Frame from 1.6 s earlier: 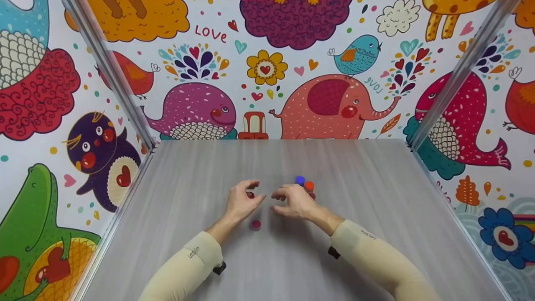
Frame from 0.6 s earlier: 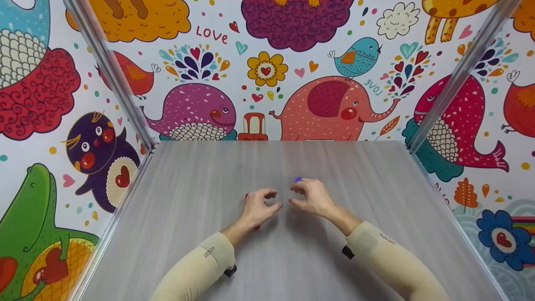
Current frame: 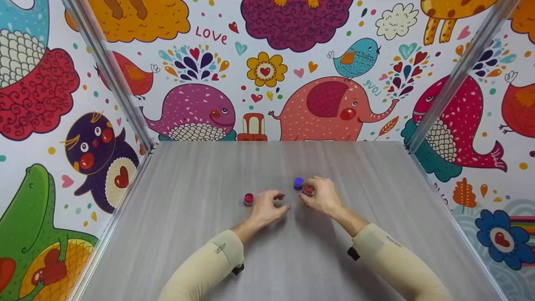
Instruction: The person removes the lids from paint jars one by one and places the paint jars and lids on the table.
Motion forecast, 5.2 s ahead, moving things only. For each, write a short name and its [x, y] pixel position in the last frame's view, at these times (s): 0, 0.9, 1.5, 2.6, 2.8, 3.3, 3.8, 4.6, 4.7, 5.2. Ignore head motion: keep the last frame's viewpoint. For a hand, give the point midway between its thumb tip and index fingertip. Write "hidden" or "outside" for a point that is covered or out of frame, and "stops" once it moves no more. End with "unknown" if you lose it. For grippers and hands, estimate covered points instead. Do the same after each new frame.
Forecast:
dark red paint jar: hidden hidden [310, 200] [310, 200] [310, 200] [310, 200] [308, 199] [300, 198] [298, 197] [294, 194]
dark red jar lid: [310, 196] [310, 196] [310, 196] [311, 197] [311, 197] [311, 196] [309, 196] [301, 195] [301, 194] [298, 190]
left hand: [286, 204] [298, 207] [303, 207] [307, 207] [306, 207] [306, 208] [305, 206] [300, 205] [300, 204] [299, 198]

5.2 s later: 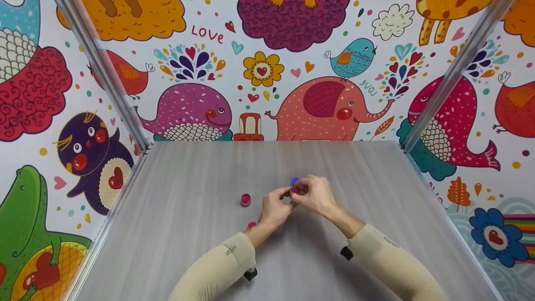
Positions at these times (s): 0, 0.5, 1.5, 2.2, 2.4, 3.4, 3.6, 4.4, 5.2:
dark red paint jar: [291, 194] [284, 194] [282, 197] [282, 199] stops
dark red jar lid: [295, 190] [288, 191] [287, 193] [287, 196] stops
right hand: [294, 195] [287, 196] [284, 200] stops

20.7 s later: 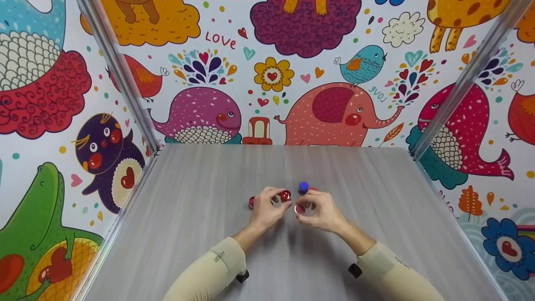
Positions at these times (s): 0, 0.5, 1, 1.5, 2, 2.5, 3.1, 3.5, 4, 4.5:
dark red jar lid: [299, 209] [298, 218] [296, 221] [294, 219] [292, 219] [291, 220] [292, 220] [291, 221] [291, 224] [289, 225]
right hand: [296, 214] [295, 222] [292, 227] [290, 226] [287, 227] [287, 229] [288, 229] [287, 229] [288, 225] [296, 216]

